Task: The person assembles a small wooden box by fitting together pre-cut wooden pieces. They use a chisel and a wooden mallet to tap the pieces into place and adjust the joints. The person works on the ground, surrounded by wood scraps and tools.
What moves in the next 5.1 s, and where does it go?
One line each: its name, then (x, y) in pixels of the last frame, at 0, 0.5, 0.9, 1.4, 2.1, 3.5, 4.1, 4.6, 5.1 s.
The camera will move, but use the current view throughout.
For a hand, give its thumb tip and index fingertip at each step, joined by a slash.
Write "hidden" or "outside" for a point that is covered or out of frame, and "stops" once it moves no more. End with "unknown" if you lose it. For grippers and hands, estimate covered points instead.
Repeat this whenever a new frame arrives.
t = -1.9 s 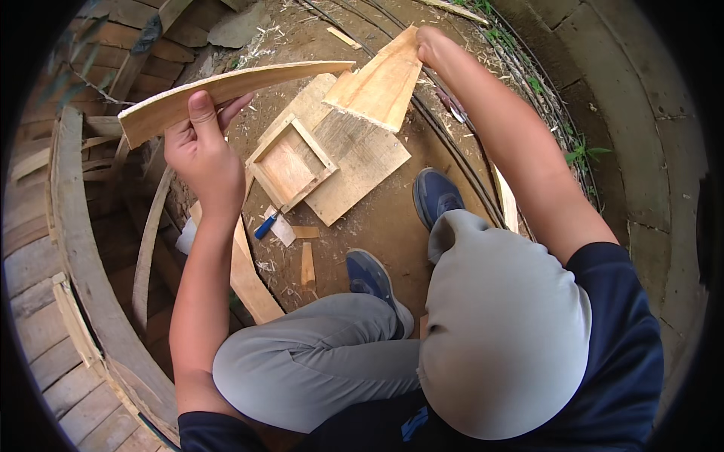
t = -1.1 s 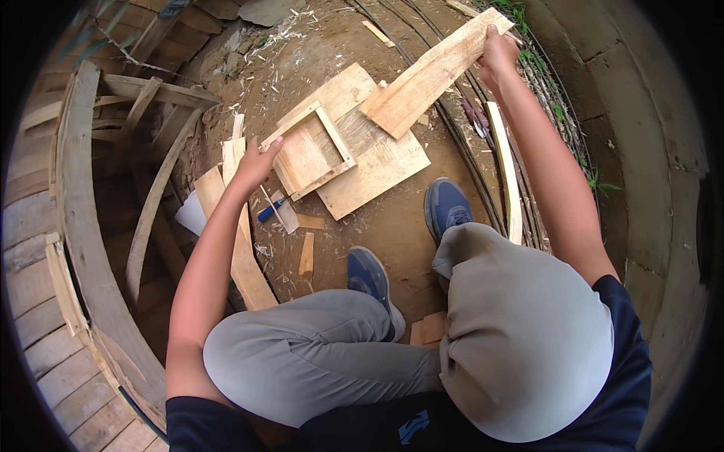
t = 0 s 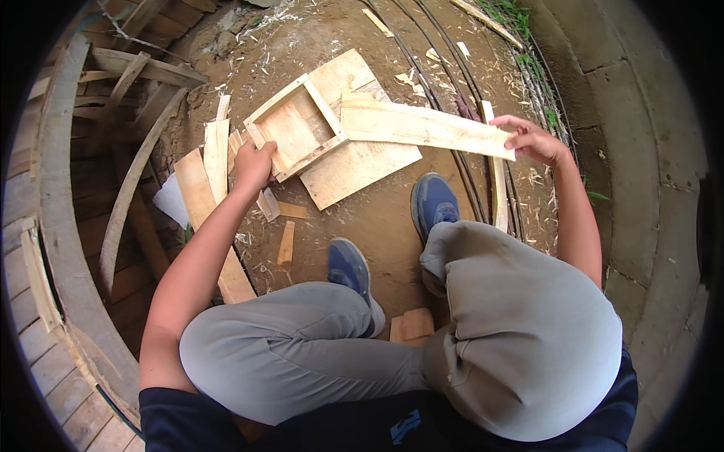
shallow square wooden box: (295, 128) (287, 115) (310, 121) (290, 102) (279, 112) (329, 129) (333, 128) (340, 126) (341, 128)
wide thin plank with a notched end: (428, 125) (395, 108) (376, 131) (382, 75) (413, 127) (372, 133) (375, 132) (385, 124) (385, 127)
left hand: (275, 143)/(271, 147) (266, 132)/(263, 139) (287, 135)/(284, 142) (269, 123)/(270, 128) (256, 128)/(258, 134) (303, 139)/(299, 137) (332, 144)/(287, 124) (337, 140)/(301, 121) (341, 124)/(313, 77)
right hand: (507, 145)/(491, 127) (449, 161)/(441, 151) (403, 189)/(403, 182) (427, 150)/(424, 136) (464, 86)/(451, 69) (389, 113)/(383, 101) (402, 192)/(425, 156) (418, 194)/(417, 153) (415, 196)/(416, 156)

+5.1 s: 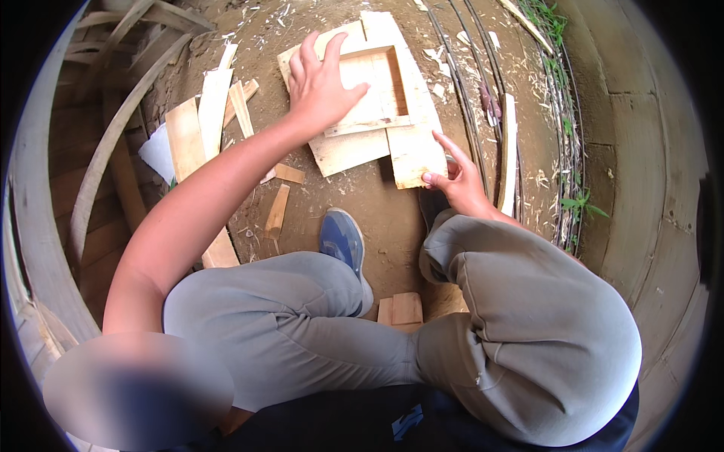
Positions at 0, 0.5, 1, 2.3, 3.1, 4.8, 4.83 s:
long thick wooden stick: (509, 158) (509, 158) (509, 158) (508, 156) (531, 109) (486, 92) (494, 66)
left hand: (358, 87)/(337, 33) (370, 100)/(354, 43) (372, 99)/(359, 41) (374, 99)/(351, 41) (356, 136)/(333, 45) unknown
right hand: (426, 176)/(433, 135) (423, 179)/(427, 137) (423, 179)/(440, 127) (499, 185)/(518, 162) (515, 169)/(526, 151) (511, 169)/(523, 154) (517, 156)/(528, 142)

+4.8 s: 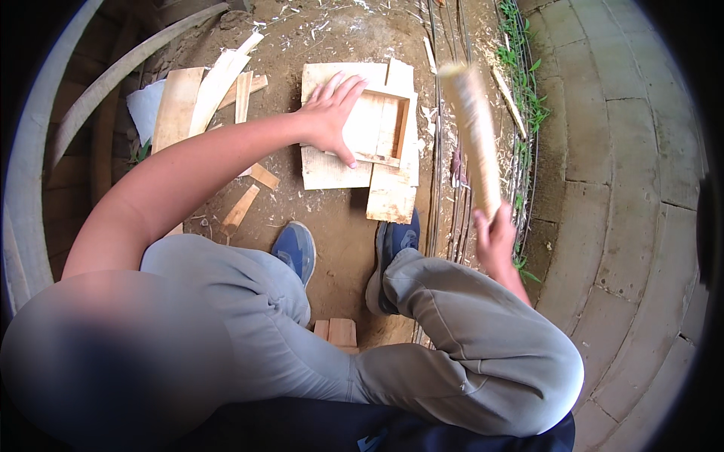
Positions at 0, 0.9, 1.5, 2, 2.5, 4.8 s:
shallow square wooden box: hidden hidden hidden (372, 125) (358, 120) (412, 113)
wide thin plank with a notched end: (396, 140) (396, 140) (396, 140) (396, 140) (396, 140) (454, 132)
long thick wooden stick: (477, 138) (511, 127) (513, 122) (508, 108) (463, 128) (492, 201)
right hand: (473, 213)/(485, 203) (459, 176)/(469, 178) (460, 176)/(471, 177) (453, 171)/(465, 173) (447, 175)/(450, 176) (451, 149)/(451, 119)

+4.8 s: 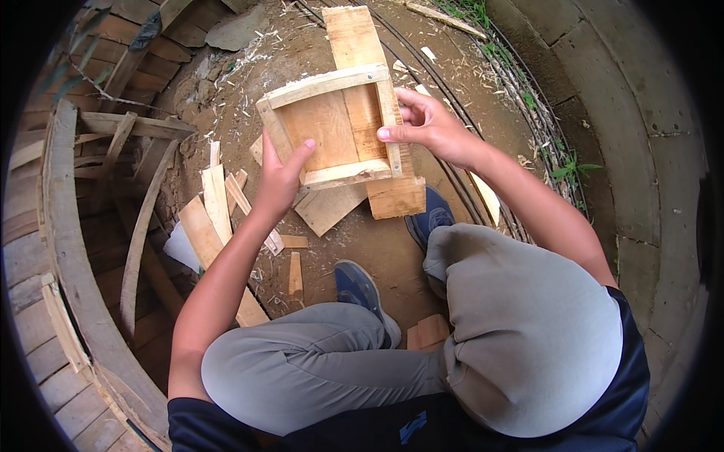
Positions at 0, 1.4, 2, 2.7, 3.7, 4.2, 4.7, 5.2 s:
shallow square wooden box: (331, 128) (329, 144) (328, 143) (356, 126) (332, 133) (311, 110) (325, 99) (279, 65)
wide thin plank with a notched end: (373, 113) (370, 166) (373, 167) (375, 163) (364, 126) (301, 65) (344, 58) (290, 32)
left hand: (310, 140)/(287, 117) (290, 135)/(305, 144) (288, 137)/(304, 145) (322, 178)/(343, 136) (309, 139)/(280, 74) (281, 137)/(259, 89) (311, 111)/(296, 81) (258, 72)/(252, 44)
right hand: (378, 133)/(370, 99) (357, 139)/(357, 151) (357, 137)/(357, 148) (372, 117)/(372, 133) (350, 162)/(368, 127) (368, 113)/(359, 80) (373, 98)/(376, 72) (320, 71)/(324, 46)

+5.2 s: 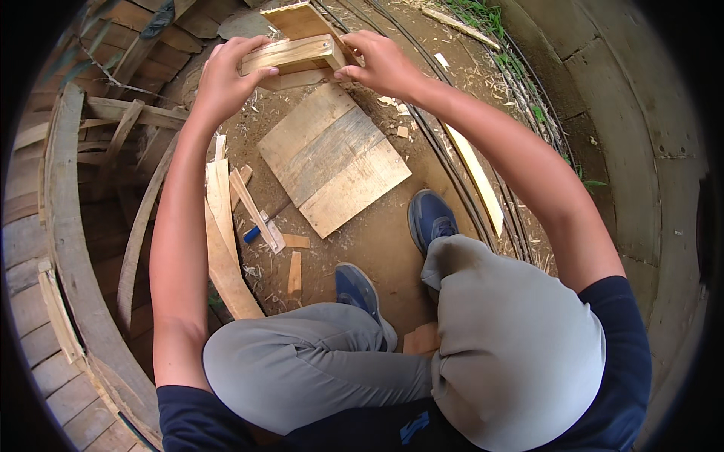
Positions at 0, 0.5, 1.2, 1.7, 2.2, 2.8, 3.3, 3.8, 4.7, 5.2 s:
shallow square wooden box: (294, 62) (227, 71) (242, 100) (242, 101) (232, 116) (238, 118) (251, 115) (253, 109) (255, 153) (259, 169)
wide thin plank with a notched end: (308, 29) (236, 37) (258, 64) (254, 65) (243, 81) (238, 81) (246, 70) (249, 67) (288, 122) (290, 148)
long thick wooden stick: (476, 172) (476, 172) (466, 153) (467, 156) (471, 131) (297, 39) hidden (333, 116) (461, 143) (442, 121)
left hand: (272, 67)/(267, 38) (210, 77)/(189, 66) (218, 96)/(202, 81) (215, 100)/(201, 85) (214, 123)/(200, 108) (226, 121)/(206, 111) (228, 132)/(186, 112) (233, 132)/(193, 111) (207, 163)/(210, 128) (214, 170)/(220, 133)
right hand: (335, 71)/(341, 45) (422, 109)/(427, 78) (471, 190)/(487, 168) (479, 189)/(490, 175) (496, 175)/(505, 157) (518, 119)/(512, 72) (537, 102)/(541, 73) (491, 154)/(494, 129) (485, 205)/(492, 184) (477, 196)/(482, 169)

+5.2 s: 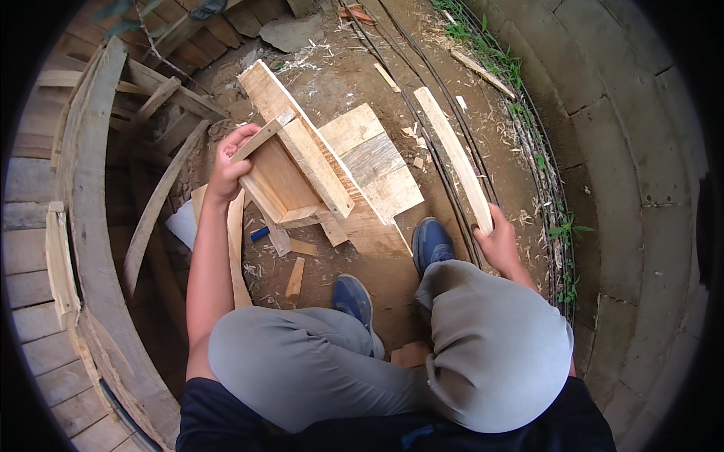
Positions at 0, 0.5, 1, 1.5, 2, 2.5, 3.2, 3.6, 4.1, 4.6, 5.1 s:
shallow square wooden box: (290, 172) (287, 177) (317, 122) (298, 105) (295, 104) (295, 108) (299, 97) (298, 95) (300, 98) (305, 97) (310, 96)
wide thin plank with a notched end: (322, 158) (313, 148) (331, 86) (282, 53) (289, 60) (281, 67) (284, 62) (283, 60) (286, 63) (288, 64) (294, 63)
long thick wooden stick: (458, 158) (443, 146) (446, 99) (454, 111) (427, 111) (375, 103) (425, 20) (367, 97) (369, 94) (380, 58) (382, 71)
left hand: (248, 163)/(260, 130) (243, 166)/(252, 130) (311, 142)/(294, 112) (297, 114)/(268, 101) (298, 116)/(270, 106) (303, 119)/(277, 106) (308, 115)/(280, 102) (310, 115)/(277, 106) (313, 119)/(278, 109) (313, 121)/(281, 112) (323, 122)/(287, 110)
right hand: (476, 228)/(483, 205) (478, 226)/(483, 196) (501, 198)/(507, 177) (493, 210)/(503, 180) (477, 193)/(484, 162) (447, 165)/(452, 138) (437, 139)/(450, 121) (440, 158)/(444, 140) (450, 146)/(457, 133) stops

